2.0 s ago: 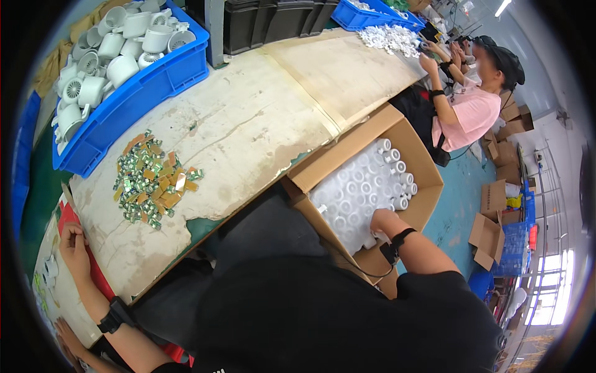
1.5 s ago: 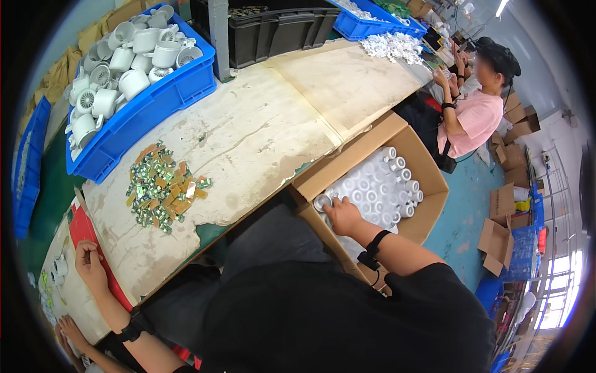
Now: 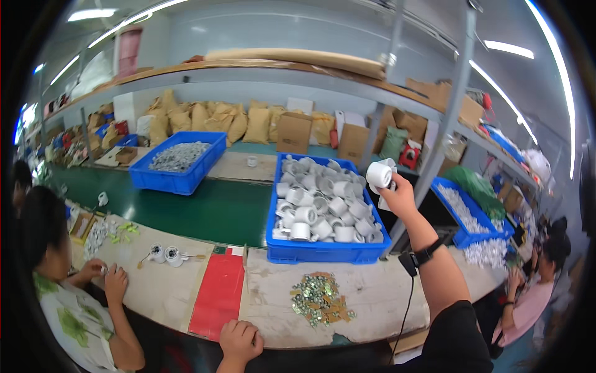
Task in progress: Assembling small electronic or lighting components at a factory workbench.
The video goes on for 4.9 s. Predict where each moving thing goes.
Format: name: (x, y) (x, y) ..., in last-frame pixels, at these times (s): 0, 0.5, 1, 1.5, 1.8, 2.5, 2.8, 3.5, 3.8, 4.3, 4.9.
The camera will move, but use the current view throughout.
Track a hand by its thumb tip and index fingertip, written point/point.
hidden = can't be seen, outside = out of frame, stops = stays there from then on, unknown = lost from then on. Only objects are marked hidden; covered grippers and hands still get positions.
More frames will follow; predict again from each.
bunch of white plastic fan housings: (381, 175) (333, 167) hidden hidden hidden hidden hidden hidden hidden hidden hidden
pair of white plastic fan housings: hidden hidden hidden hidden outside outside (458, 371) (474, 358) (475, 310) (337, 196) hidden
left hand: (256, 335)/(254, 332) (256, 337)/(253, 338) (252, 341)/(248, 341) outside/(342, 367) (349, 367)/(357, 363) (357, 353)/(362, 350) (355, 354)/(360, 351) (356, 360)/(358, 356) (355, 354)/(357, 351) (327, 325)/(326, 323) (318, 329)/(319, 329)
right hand: (377, 188)/(381, 176) (333, 172)/(337, 163) (391, 209)/(392, 199) (467, 360)/(478, 357) outside (455, 372)/outside (452, 369)/(465, 372) (470, 355)/(475, 357) (462, 315)/(482, 305) (328, 214)/(342, 189) (415, 278)/(428, 265)

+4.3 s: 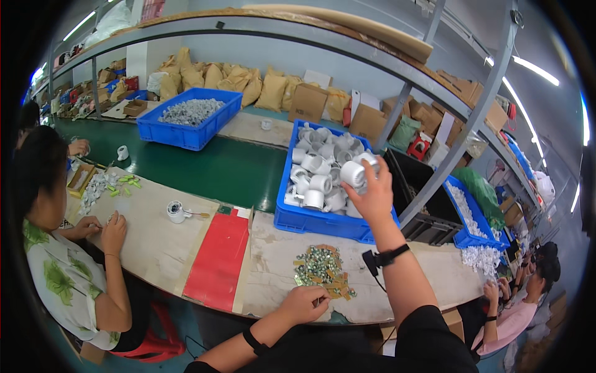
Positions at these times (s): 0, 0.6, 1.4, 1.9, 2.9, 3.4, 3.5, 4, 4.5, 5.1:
pair of white plastic fan housings: hidden hidden (436, 349) (437, 344) (472, 323) (396, 177) (376, 168) (363, 167) hidden hidden
white fan housing with grille: hidden hidden hidden hidden hidden hidden hidden hidden (323, 281) (326, 246)
white motor unit with wire: hidden hidden (456, 270) (456, 270) (456, 270) (456, 270) (456, 270) (456, 270) (456, 270) (434, 254)
left hand: (327, 301)/(327, 299) (318, 304)/(319, 304) (307, 308)/(310, 306) (306, 304)/(307, 304) (323, 313)/(325, 313) (327, 310)/(328, 308) (327, 308)/(327, 306) (329, 306)/(330, 303) (321, 294)/(314, 269) (314, 228)/(319, 228)
right hand: (346, 186)/(364, 163) (420, 267)/(435, 256) (431, 347)/(441, 352) (434, 342)/(440, 348) (467, 323)/(471, 320) (380, 193)/(392, 177) (362, 182)/(374, 169) (369, 173)/(378, 164) (386, 284)/(391, 272) (425, 255)/(431, 252)

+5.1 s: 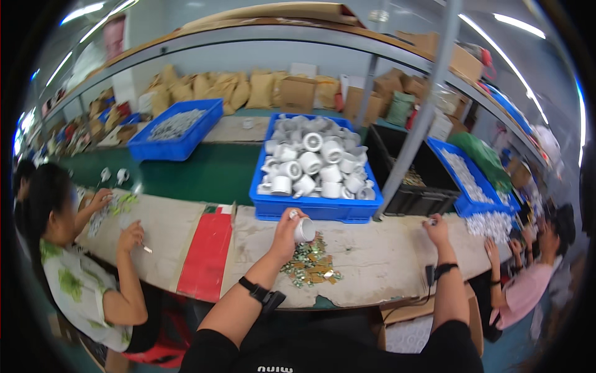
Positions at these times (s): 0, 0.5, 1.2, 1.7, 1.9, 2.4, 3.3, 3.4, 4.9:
white fan housing with grille: (303, 229) (290, 228) (298, 235) (300, 247) (291, 245) (299, 248) hidden hidden hidden
white motor unit with wire: (433, 222) (306, 228) (306, 239) hidden hidden hidden hidden hidden hidden
small green circuit board: hidden hidden hidden hidden (312, 258) (323, 238) (316, 239) (316, 239) hidden
left hand: (286, 213)/(293, 213) (299, 224)/(299, 221) (313, 244)/(306, 228) (298, 230)/(303, 219) (280, 225)/(293, 217) (303, 230)/(304, 230) (309, 242)/(310, 239) (308, 242)/(309, 239) (198, 242)/(200, 230)
right hand: (424, 225)/(430, 220) (306, 249)/(302, 230) (314, 255)/(310, 232) (313, 250)/(308, 232) (316, 260)/(314, 256) (322, 234)/(318, 228) (314, 240)/(313, 237) (314, 240)/(312, 238) (428, 328)/(440, 321)

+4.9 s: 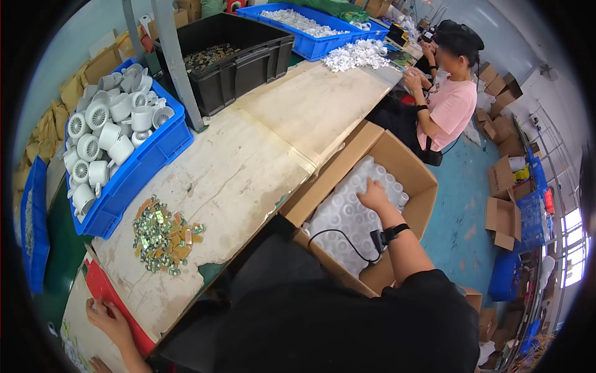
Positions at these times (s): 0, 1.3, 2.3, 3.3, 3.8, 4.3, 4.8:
thin white foam sheet: (354, 214) (295, 237) (333, 241) hidden hidden hidden hidden
white fan housing with grille: hidden hidden hidden hidden (74, 215) (129, 208) (137, 216)
white motor unit with wire: hidden hidden hidden (324, 92) (268, 71) (139, 206) (146, 205)
left hand: (106, 307)/(96, 297) (257, 201)/(242, 174) (317, 253)/(306, 192) (241, 303)/(241, 297) (91, 212)/(71, 209) (126, 206)/(124, 195) (122, 207)/(138, 202)
right hand: (356, 193)/(363, 178) (305, 220)/(338, 176) (292, 218)/(286, 222) (376, 131)/(382, 111) (264, 78)/(272, 69) (133, 221)/(122, 197) (149, 223)/(124, 198)

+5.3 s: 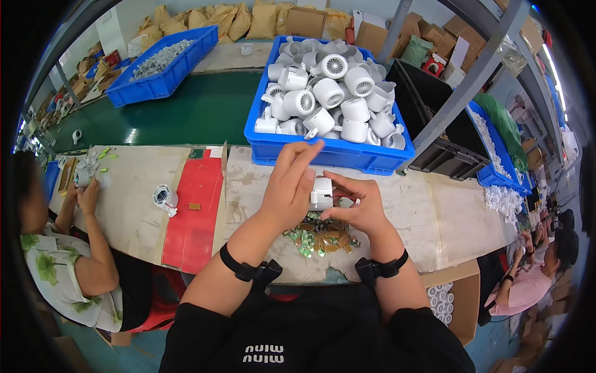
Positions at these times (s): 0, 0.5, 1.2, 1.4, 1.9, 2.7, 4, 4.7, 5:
white fan housing with grille: (319, 194) (314, 210) (312, 202) (317, 207) (313, 200) (311, 199) (315, 213) (314, 205) (322, 220)
small green circuit board: hidden hidden (332, 194) (339, 181) (334, 188) (330, 189) (329, 190) (330, 196) (331, 191)
left hand: (307, 167)/(320, 149) (309, 183)/(322, 185) (311, 165)/(315, 166) (326, 186)/(327, 185) (328, 191)/(329, 185) (323, 190)/(325, 186) (324, 197)/(325, 197) (325, 194)/(324, 199) (326, 192)/(326, 196)
right hand: (320, 218)/(325, 171) (326, 217)/(328, 197) (334, 200)/(337, 194) (345, 176)/(344, 175) (339, 180)/(342, 188) (335, 182)/(330, 185) (334, 188)/(332, 186) (333, 188)/(332, 187) (331, 183)/(327, 181)

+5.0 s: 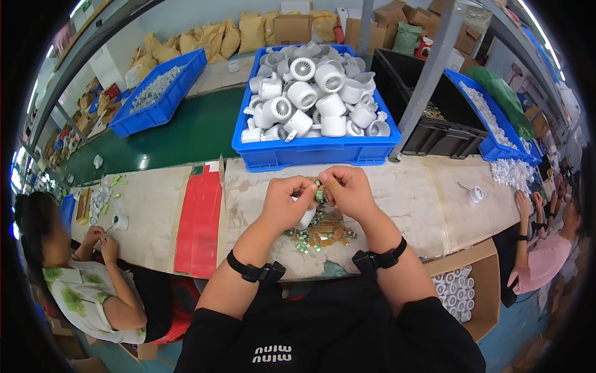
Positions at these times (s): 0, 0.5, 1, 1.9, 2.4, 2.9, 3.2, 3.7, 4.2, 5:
white fan housing with grille: (304, 215) (159, 218) stops
white fan housing with grille: hidden hidden (269, 88) (302, 177) (306, 183) (295, 199) (296, 199) (305, 206) (297, 196) (290, 190)
white motor unit with wire: (476, 195) (480, 187) (384, 150) (310, 169) (307, 179) hidden hidden hidden hidden hidden
small green circuit board: hidden hidden hidden hidden hidden hidden (325, 189) (324, 175) (318, 178) (314, 181)
left hand: (314, 190)/(315, 194) (191, 214)/(173, 200) (281, 121)/(276, 97) (314, 190)/(299, 162) (316, 197)/(309, 164) (284, 165)/(292, 164) (288, 165)/(294, 163) (308, 176)/(311, 176) (309, 184)/(311, 177) (306, 178)/(307, 176)
right hand: (319, 181)/(316, 180) (465, 192)/(479, 173) (368, 150)/(377, 135) (313, 182)/(321, 165) (317, 195)/(315, 160) (324, 202)/(324, 194) (326, 199)/(325, 193) (327, 170)/(325, 163) (322, 173)/(322, 173) (320, 177)/(315, 178)

